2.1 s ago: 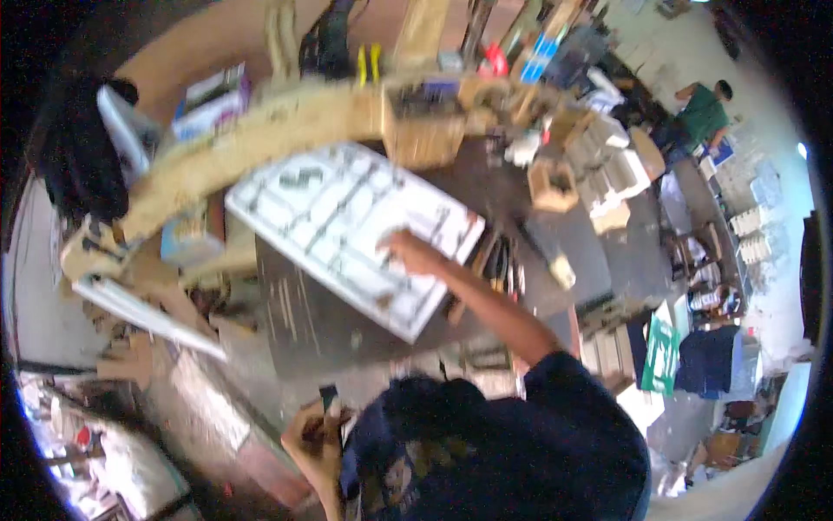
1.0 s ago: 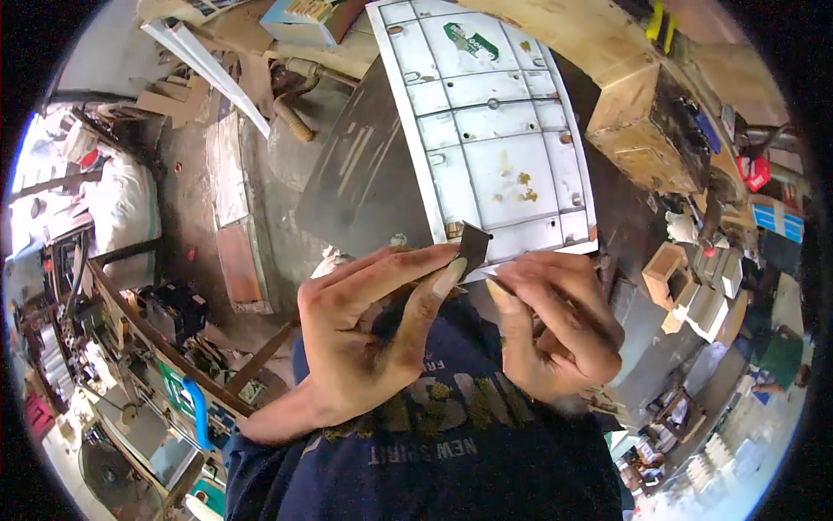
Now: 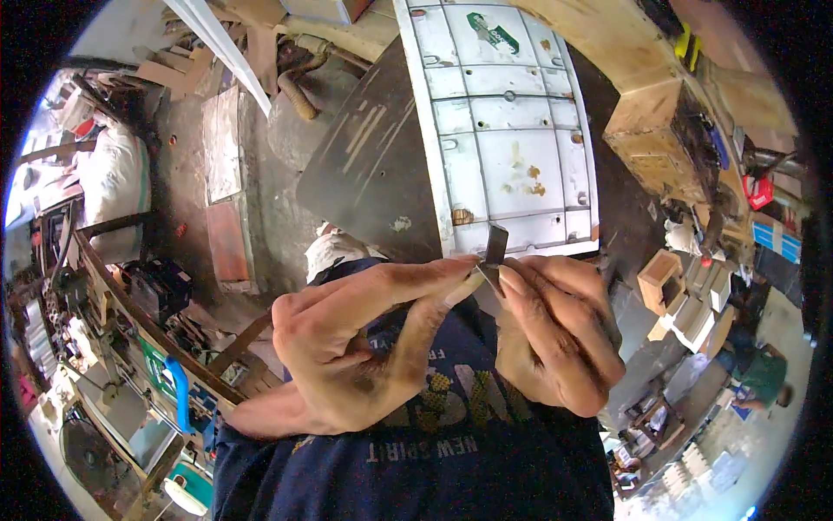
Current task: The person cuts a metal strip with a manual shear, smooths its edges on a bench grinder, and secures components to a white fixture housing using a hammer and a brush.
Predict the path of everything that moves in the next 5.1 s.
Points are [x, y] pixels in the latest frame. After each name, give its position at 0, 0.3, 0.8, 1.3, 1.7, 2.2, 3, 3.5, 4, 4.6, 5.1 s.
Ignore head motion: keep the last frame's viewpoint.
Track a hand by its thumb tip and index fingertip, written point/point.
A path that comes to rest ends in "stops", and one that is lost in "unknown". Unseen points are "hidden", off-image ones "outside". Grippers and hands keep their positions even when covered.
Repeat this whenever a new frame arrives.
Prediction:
long dark metal strip: [495, 247] [495, 244] [485, 243] [478, 243] [471, 245] [446, 259] [100, 272] [70, 265] [72, 284] [84, 291] [82, 307]
small flat metal piece: [491, 277] [496, 275] [489, 271] [486, 270] [480, 272] [459, 268] hidden hidden hidden hidden hidden
curved steel shear lever: [55, 151] [55, 151] [55, 151] [55, 151] [55, 151] [55, 151] [55, 151] [55, 151] [55, 151] [76, 240] [58, 259]
left hand: [441, 288]/[444, 261] [446, 293]/[458, 260] [430, 307]/[412, 336] [439, 294]/[401, 305] [429, 290]/[403, 310] [394, 291]/[376, 306] [102, 274]/[91, 274] [70, 267]/[72, 264] [71, 288]/[75, 289] [84, 294]/[86, 295] [83, 312]/[83, 313]
right hand: [492, 276]/[513, 268] [493, 272]/[509, 264] [484, 268]/[499, 261] [482, 270]/[497, 264] [476, 268]/[487, 265] [462, 263]/[460, 253] [109, 240]/[86, 247] [69, 235]/[58, 243] [66, 220]/[59, 232] [72, 234]/[77, 222] [37, 265]/[32, 254]

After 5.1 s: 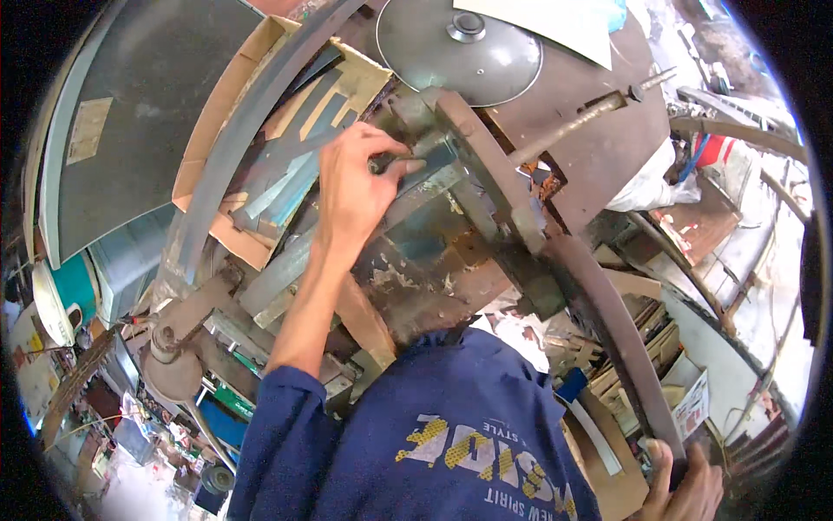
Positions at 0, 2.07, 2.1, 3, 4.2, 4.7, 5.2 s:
long dark metal strip: [427, 163] [431, 166] [431, 166] [399, 154] [680, 288] [552, 510] [409, 507]
short dark metal piece: hidden hidden hidden hidden [666, 396] outside outside
curved steel shear lever: [609, 319] [613, 352] [613, 352] [514, 314] outside stops
left hand: [409, 158]/[405, 141] [407, 186]/[432, 154] [408, 186]/[433, 155] [394, 178]/[415, 157] [676, 300]/[769, 230] [549, 508]/[562, 512] [415, 507]/[414, 507]
right hand: [652, 436]/[670, 448] [633, 437]/[638, 452] [633, 437]/[637, 452] [571, 348]/[559, 344] [655, 403]/[672, 405] outside outside

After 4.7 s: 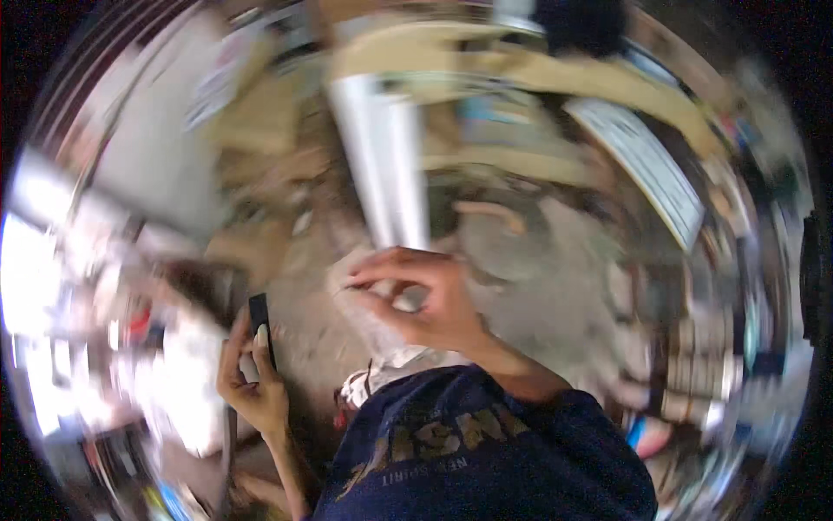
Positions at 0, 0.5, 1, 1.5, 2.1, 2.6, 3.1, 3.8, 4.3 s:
long dark metal strip: [260, 326] [613, 214] hidden hidden hidden hidden hidden hidden hidden
short dark metal piece: [354, 285] [677, 350] [669, 402] [660, 438] [692, 484] [714, 477] [711, 483] [700, 482] [686, 459]
left hand: [262, 337]/[240, 312] [606, 210]/[608, 207] [699, 285]/[703, 281] [688, 433]/[683, 438] unknown
right hand: [363, 299]/[354, 279] [674, 359]/[679, 351] [709, 363]/[707, 368] [661, 441]/[654, 444] [696, 479]/[690, 485] [716, 481]/[707, 488] [714, 481]/[707, 485] [703, 478]/[697, 485] [687, 458]/[681, 461]

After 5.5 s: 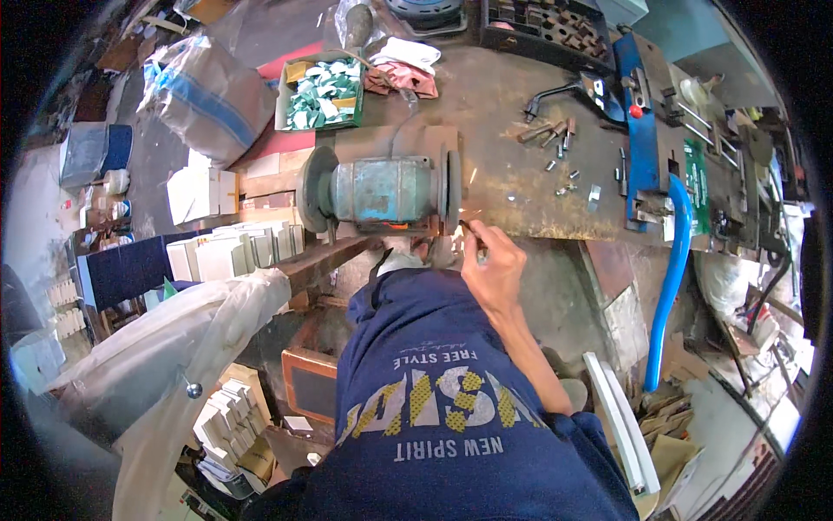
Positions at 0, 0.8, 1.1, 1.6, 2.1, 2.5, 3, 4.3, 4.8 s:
short dark metal piece: [463, 224] [467, 232] [482, 218] [466, 223] [461, 218] [513, 251] [649, 356] [567, 504] outside
left hand: [332, 332]/[344, 338] [341, 279]/[351, 279] [339, 205]/[387, 230] [340, 201]/[379, 226] [336, 200]/[377, 214] [558, 263]/[532, 249] [604, 159]/[624, 147] [622, 424]/[630, 417] outside
right hand: [472, 236]/[472, 220] [473, 233]/[472, 217] [490, 228]/[494, 215] [478, 229]/[471, 215] [478, 225]/[472, 211] [609, 190]/[614, 183] [644, 357]/[641, 337] [559, 513]/[572, 494] outside

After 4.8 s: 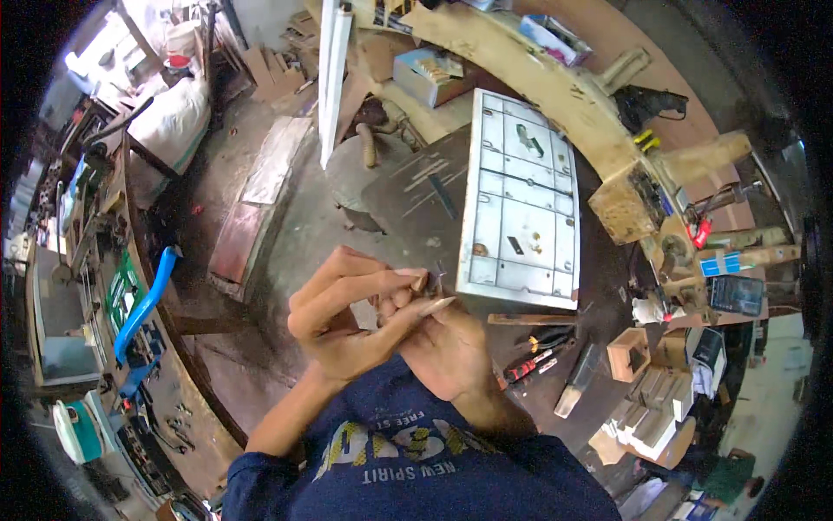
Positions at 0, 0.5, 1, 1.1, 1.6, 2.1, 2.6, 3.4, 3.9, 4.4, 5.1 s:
short dark metal piece: [439, 277] [543, 224] [555, 214] [552, 212] [391, 174] hidden hidden [110, 388] [111, 388] [110, 387] [61, 359]
blue bender lever handle: [148, 302] [148, 302] [148, 302] [148, 302] [148, 302] [148, 302] [164, 319] [165, 317] [172, 314] [173, 316] [147, 331]
left hand: [427, 300]/[407, 269] [541, 244]/[536, 210] [554, 226]/[553, 194] [547, 223]/[547, 191] [374, 197]/[373, 175] [94, 343]/[91, 341] [109, 399]/[101, 401] [114, 390]/[104, 398] [115, 389]/[105, 397] [114, 388]/[104, 396] [69, 364]/[51, 369]
right hand: [442, 301]/[411, 281] [546, 243]/[527, 231] [553, 231]/[540, 215] [550, 227]/[535, 214] [401, 185]/[398, 176] [131, 300]/[131, 293] [166, 309]/[184, 304] [148, 309]/[163, 285] [157, 306]/[169, 288] [155, 309]/[169, 287] [137, 320]/[139, 305]

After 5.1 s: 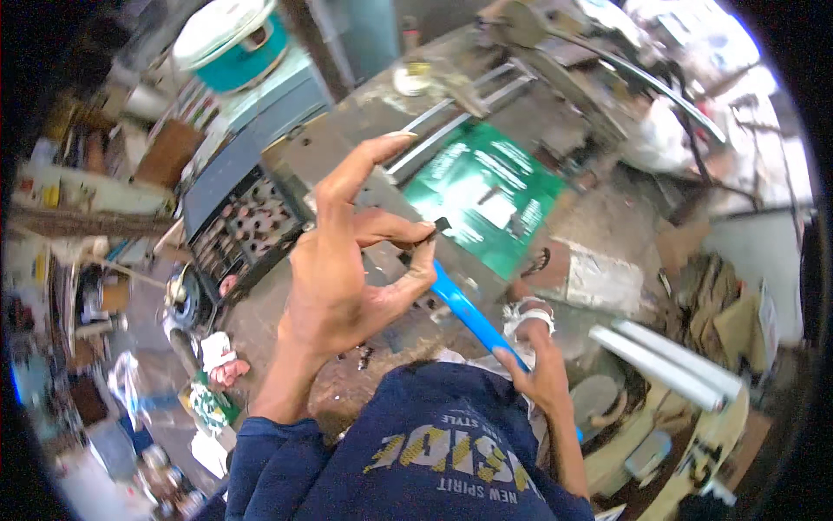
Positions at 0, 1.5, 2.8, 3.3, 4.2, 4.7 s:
short dark metal piece: [441, 224] outside outside [399, 491] [320, 452] [315, 451]
blue bender lever handle: [479, 326] hidden [533, 319] stops
left hand: [425, 241]/[388, 151] outside outside [349, 479]/[333, 471] [272, 462]/[303, 443] [270, 455]/[282, 439]
right hand: [505, 351]/[522, 336] outside outside [399, 498]/[403, 484] [326, 456]/[323, 448] [322, 455]/[318, 448]

